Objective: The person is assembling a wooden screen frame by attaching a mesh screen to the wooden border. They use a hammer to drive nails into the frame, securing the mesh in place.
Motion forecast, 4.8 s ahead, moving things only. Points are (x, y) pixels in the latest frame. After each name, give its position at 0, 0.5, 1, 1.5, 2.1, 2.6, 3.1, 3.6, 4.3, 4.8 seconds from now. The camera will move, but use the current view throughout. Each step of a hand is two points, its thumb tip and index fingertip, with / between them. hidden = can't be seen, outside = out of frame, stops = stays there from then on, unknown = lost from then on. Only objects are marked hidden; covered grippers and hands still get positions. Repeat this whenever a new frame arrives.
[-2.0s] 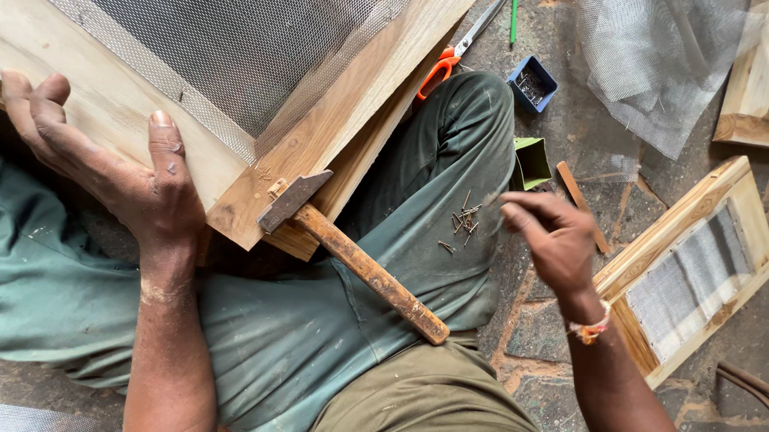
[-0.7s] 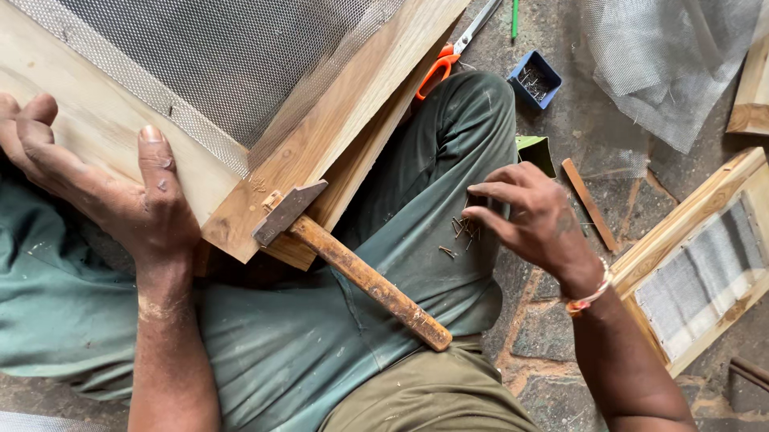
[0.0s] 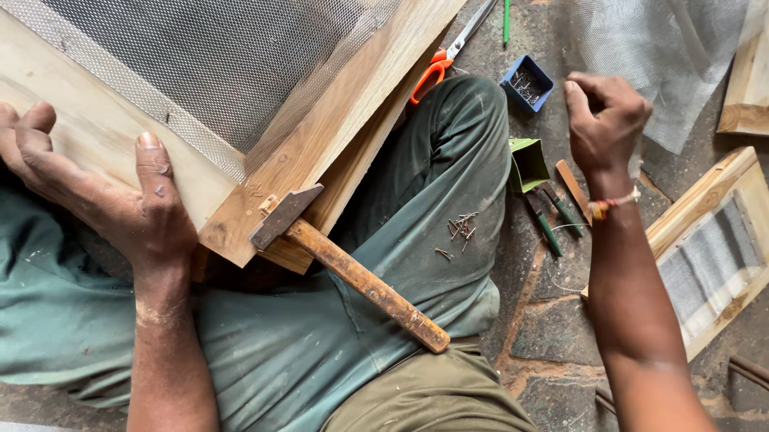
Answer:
wooden-handled hammer: (346, 266) (346, 266) (346, 266) (346, 266) (346, 266) (346, 266) (335, 256) (331, 254) (359, 230) (363, 172)
small nail: hidden hidden hidden (461, 236) (346, 241) hidden hidden hidden hidden hidden
left hand: (155, 154)/(51, 121) (153, 161)/(47, 125) (154, 159)/(46, 127) (157, 150)/(48, 124) (317, 250)/(311, 230) (250, 199)/(251, 189) (222, 140)/(214, 139) (224, 138)/(211, 135) (228, 144)/(225, 144) (232, 141)/(220, 143)
right hand: (576, 86)/(573, 90) (463, 234)/(470, 212) (462, 233)/(477, 221) (470, 246)/(475, 238) (369, 250)/(363, 216) (323, 244)/(333, 203) (346, 285)/(350, 230) (336, 289)/(339, 233) (369, 259)/(363, 222) (377, 203)/(364, 157)

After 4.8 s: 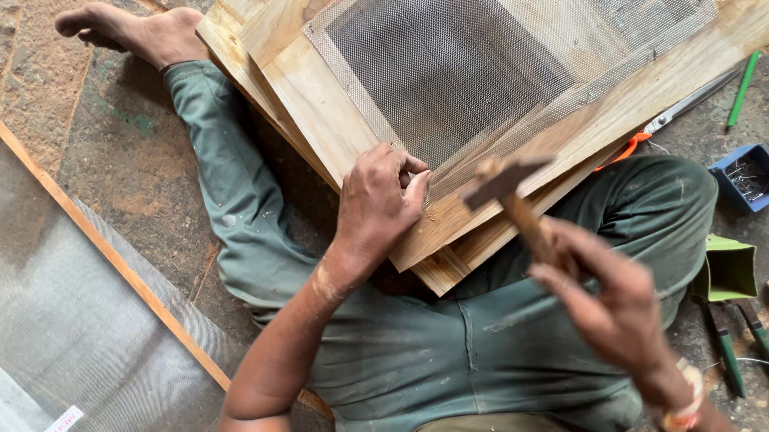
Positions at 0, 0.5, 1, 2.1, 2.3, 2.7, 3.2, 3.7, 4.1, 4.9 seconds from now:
wooden-handled hammer: (537, 240) (538, 165) (543, 171) (514, 217) (510, 220) (533, 211) (557, 219) (556, 196) (536, 204) (527, 199)
small nail: hidden (423, 172) (426, 177) (413, 189) (410, 189) (422, 191) stops
left hand: (426, 175)/(417, 174) (426, 178)/(416, 180) (426, 181)/(418, 183) (422, 190)/(416, 178) (423, 188)/(415, 179) (414, 188)/(413, 176) (411, 172)/(405, 158) (410, 169)/(404, 149) (404, 167)/(399, 149) (397, 162)/(394, 147)
right hand: (539, 274)/(543, 224) (527, 187)/(513, 147) (533, 190)/(516, 147) (525, 230)/(515, 204) (520, 228)/(510, 202) (541, 223)/(533, 196) (560, 225)/(558, 190) (566, 203)/(566, 174) (555, 205)/(535, 182) (543, 189)/(527, 176)

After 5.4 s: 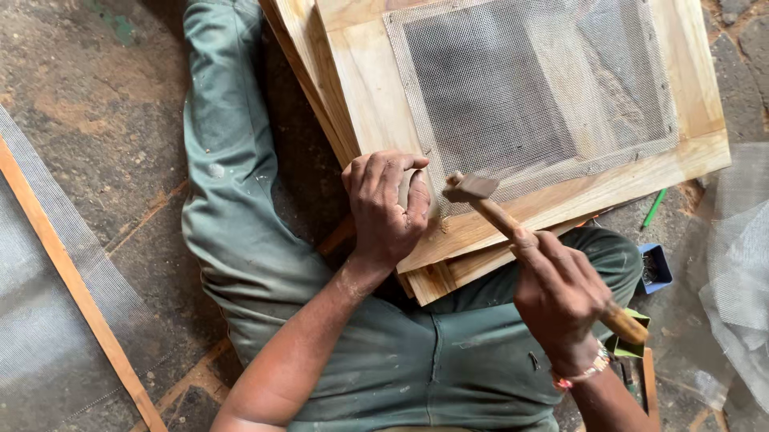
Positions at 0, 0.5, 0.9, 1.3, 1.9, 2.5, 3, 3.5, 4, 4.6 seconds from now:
wooden-handled hammer: (525, 241) (543, 246) (529, 244) (554, 241) (552, 230) (549, 237) (551, 251) (487, 328) (487, 320) (487, 320)
left hand: (417, 179)/(423, 165) (418, 181)/(423, 165) (418, 182)/(423, 167) (420, 181)/(424, 166) (419, 182)/(424, 165) (420, 181)/(426, 165) (420, 182)/(427, 168) (441, 189)/(427, 159) (454, 216)/(452, 194) (449, 246)/(444, 229)
right hand: (528, 247)/(526, 230) (538, 244)/(541, 231) (532, 249)/(527, 232) (544, 239)/(553, 229) (543, 241)/(547, 222) (543, 240)/(547, 225) (537, 245)/(538, 233) (474, 350)/(491, 315) (611, 350)/(617, 339) (556, 358)/(566, 341)

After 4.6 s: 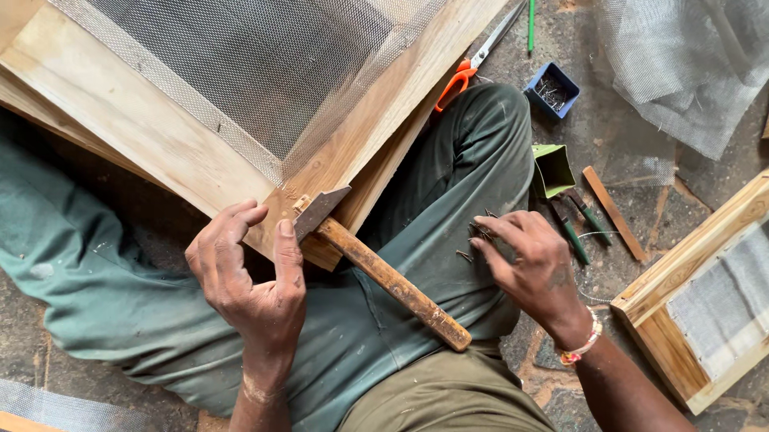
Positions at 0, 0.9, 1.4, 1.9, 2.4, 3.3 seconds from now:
small nail: hidden hidden (471, 236) (448, 250) hidden hidden
left hand: (285, 224)/(263, 214) (281, 222)/(263, 214) (283, 224)/(265, 214) (395, 277)/(386, 259) (276, 240)/(277, 221) (147, 242)/(139, 229)
right hand: (481, 241)/(481, 221) (483, 251)/(486, 241) (475, 246)/(480, 233) (462, 254)/(458, 244) (470, 93)/(484, 86) (461, 170)/(477, 144)

